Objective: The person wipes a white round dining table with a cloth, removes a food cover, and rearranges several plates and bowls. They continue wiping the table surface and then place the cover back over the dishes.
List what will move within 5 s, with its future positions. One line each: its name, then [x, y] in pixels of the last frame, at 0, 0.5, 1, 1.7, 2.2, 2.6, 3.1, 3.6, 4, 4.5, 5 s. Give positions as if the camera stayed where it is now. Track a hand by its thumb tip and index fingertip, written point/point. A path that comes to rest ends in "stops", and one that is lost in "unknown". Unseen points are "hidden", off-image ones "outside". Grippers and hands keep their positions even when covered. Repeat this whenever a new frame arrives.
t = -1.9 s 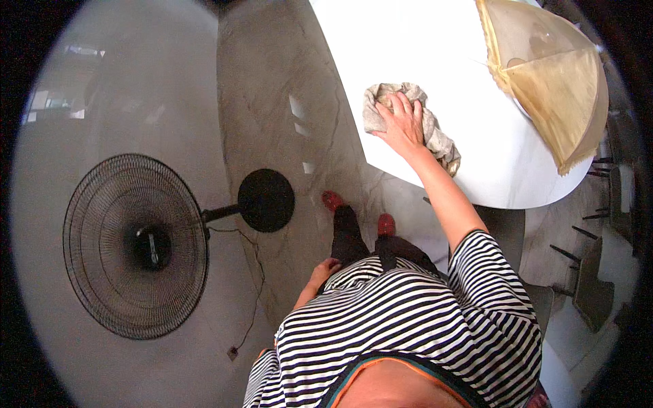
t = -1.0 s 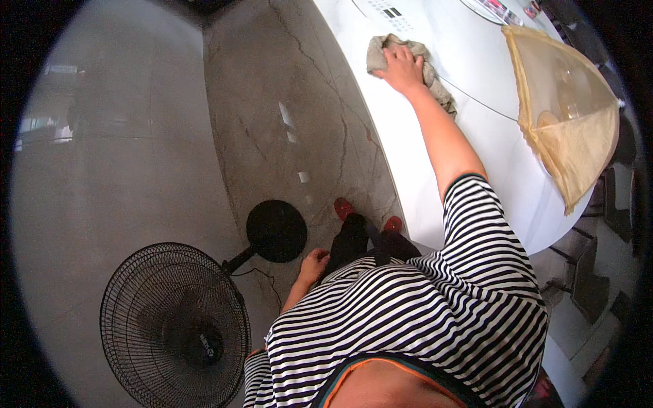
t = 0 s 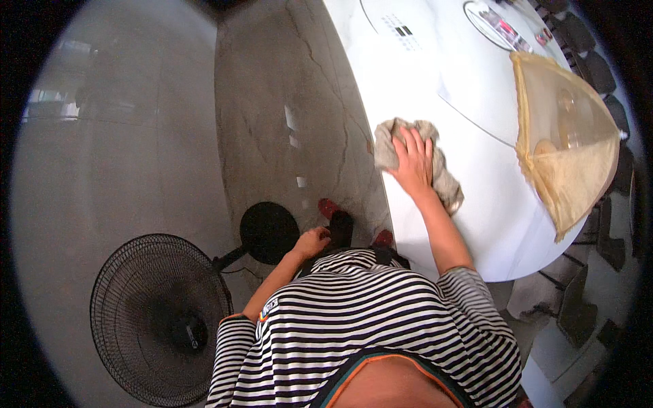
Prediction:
beige wiping cloth: [416, 155] [382, 60] [350, 2] outside [376, 3] [393, 106] [400, 8] [493, 91] [455, 41] [443, 87] [504, 114]
left hand: [329, 239]/[327, 234] [283, 188]/[281, 186] [266, 136]/[265, 137] [295, 97]/[296, 97] [286, 47]/[288, 49] [316, 40]/[318, 42] [336, 12]/[342, 16] [387, 6]/[398, 2] [384, 12]/[400, 6] [382, 14]/[399, 7] [382, 8]/[395, 4]
right hand: [386, 168]/[394, 139] [364, 80]/[360, 51] [331, 16]/outside [338, 2]/outside outside [401, 97]/[408, 117] outside [507, 86]/[516, 94] [452, 28]/[461, 31] [436, 82]/[448, 91] [509, 107]/[515, 120]

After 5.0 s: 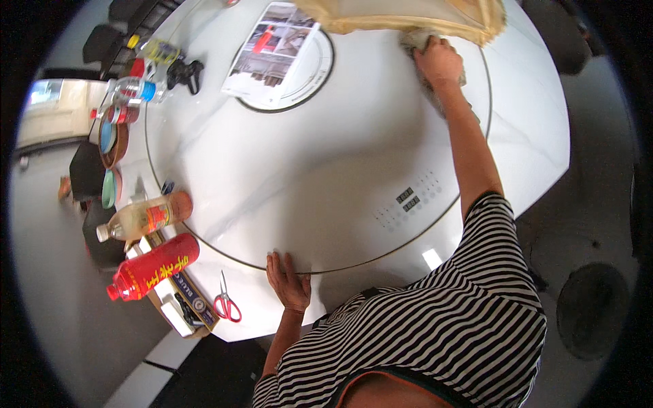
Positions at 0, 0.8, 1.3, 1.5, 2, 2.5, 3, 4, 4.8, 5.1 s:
beige wiping cloth: [433, 59] [207, 111] [282, 212] [380, 159] [493, 199] [531, 107] [534, 45] [523, 152] [507, 19] [509, 18]
left hand: [308, 273]/[286, 255] [319, 275]/[296, 251] [304, 270]/[288, 252] [301, 262]/[288, 248] [296, 261]/[289, 254] [441, 225]/[449, 207] [472, 203]/[466, 182] [465, 192]/[470, 174] [518, 151]/[513, 133] [517, 149]/[512, 130]
right hand: [416, 50]/[434, 43] [199, 129]/[189, 112] [271, 238]/[256, 234] [363, 170]/[355, 152] [479, 216]/[497, 201] [525, 106]/[536, 95] [532, 41]/[537, 33] [524, 176]/[529, 151] [501, 10]/outside [503, 10]/outside

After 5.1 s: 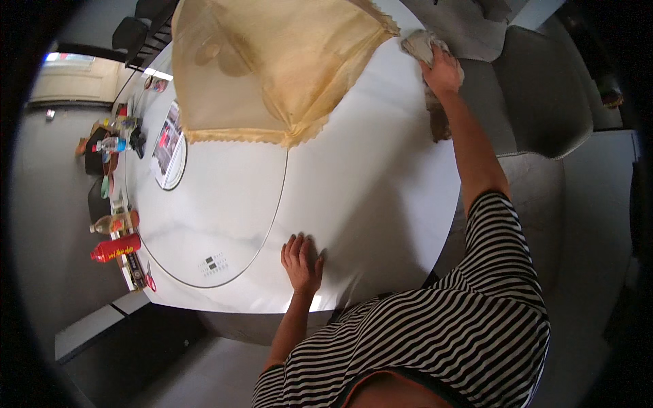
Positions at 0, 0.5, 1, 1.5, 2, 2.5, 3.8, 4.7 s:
beige wiping cloth: [433, 71] [371, 187] [363, 209] stops
yellow mesh food cover: [273, 65] [273, 65] [273, 65] [272, 52] [260, 48] outside [544, 107] [528, 102]
left hand: [322, 255]/[308, 239] [322, 250]/[309, 234] [314, 257]/[293, 244] [310, 260]/[290, 264] [313, 257]/[295, 260] [310, 250]/[292, 254] [307, 243]/[292, 245] [307, 259]/[291, 259]
right hand: [419, 62]/[431, 43] [364, 210]/[358, 186] [369, 183]/[360, 168] outside outside unknown

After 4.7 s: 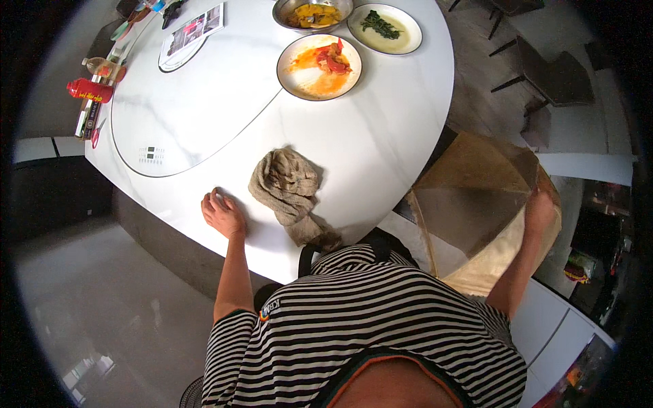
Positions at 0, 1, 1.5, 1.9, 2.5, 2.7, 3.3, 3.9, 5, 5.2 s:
yellow mesh food cover: [485, 212] [477, 145] stops
white plate of tomato leftovers: [319, 67] [257, 83] [206, 100] stops
steel bowl of pumpkin: [312, 13] [312, 13] [312, 13] [316, 8] [236, 37] stops
white plate of leafy greens: [385, 29] [385, 29] [385, 29] [385, 29] [385, 29] [385, 29] [390, 31] [298, 67] [275, 75] [275, 75]
right hand: [531, 188]/[536, 177] [308, 85]/[306, 77] [272, 68]/[279, 67] [327, 26]/[325, 29] [253, 54]/[254, 58] [288, 53]/[290, 53] [415, 52]/[415, 51] [343, 75]/[338, 72] [291, 190]/[283, 158] [304, 190]/[297, 173]

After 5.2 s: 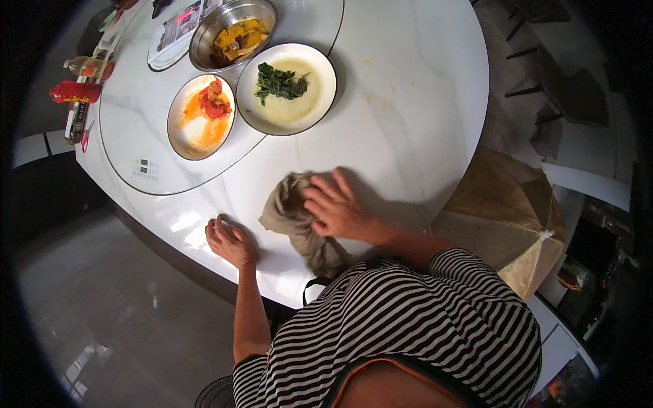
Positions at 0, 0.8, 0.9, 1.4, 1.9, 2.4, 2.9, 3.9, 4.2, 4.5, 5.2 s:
beige wiping cloth: [303, 216] [376, 77] [374, 69] [371, 92] [354, 180] [381, 195] [375, 47] [390, 211] [436, 133] [464, 51] [472, 84]
right hand: [318, 222]/[311, 204] [359, 86]/[365, 53] [359, 74]/[361, 43] [365, 101]/[351, 80] [369, 194]/[348, 180] [364, 206]/[351, 185] [344, 44]/[347, 17] [369, 230]/[366, 209] [424, 149]/[436, 120] [455, 60]/[474, 47] [463, 92]/[485, 85]

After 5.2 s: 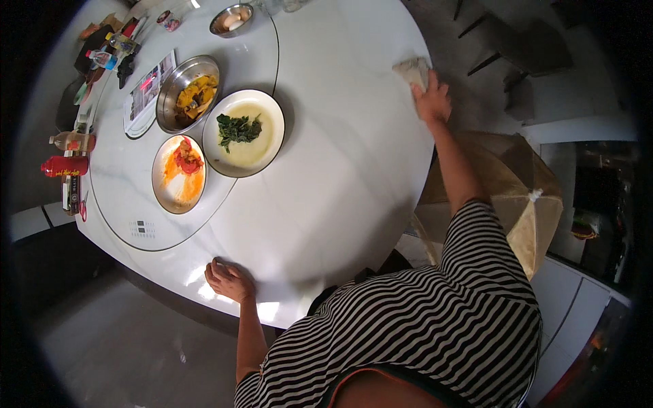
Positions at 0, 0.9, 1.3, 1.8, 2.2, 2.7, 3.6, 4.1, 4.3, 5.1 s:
beige wiping cloth: [416, 74] [375, 116] [375, 22] outside outside [308, 39] [309, 31] [307, 72] [328, 99] [348, 254]
left hand: [227, 265]/[214, 261] [228, 262]/[215, 257] [227, 275]/[214, 271] [228, 281]/[213, 280] [230, 279]/[215, 278] [233, 276]/[218, 271] [232, 270]/[217, 265] [229, 266]/[214, 260] stops
right hand: [411, 85]/[431, 71] [355, 119]/[367, 92] [356, 22]/[368, 5] outside outside [291, 50]/[290, 29] [288, 37]/[290, 20] [290, 92]/[286, 70] [314, 115]/[314, 92] [350, 267]/[337, 258]

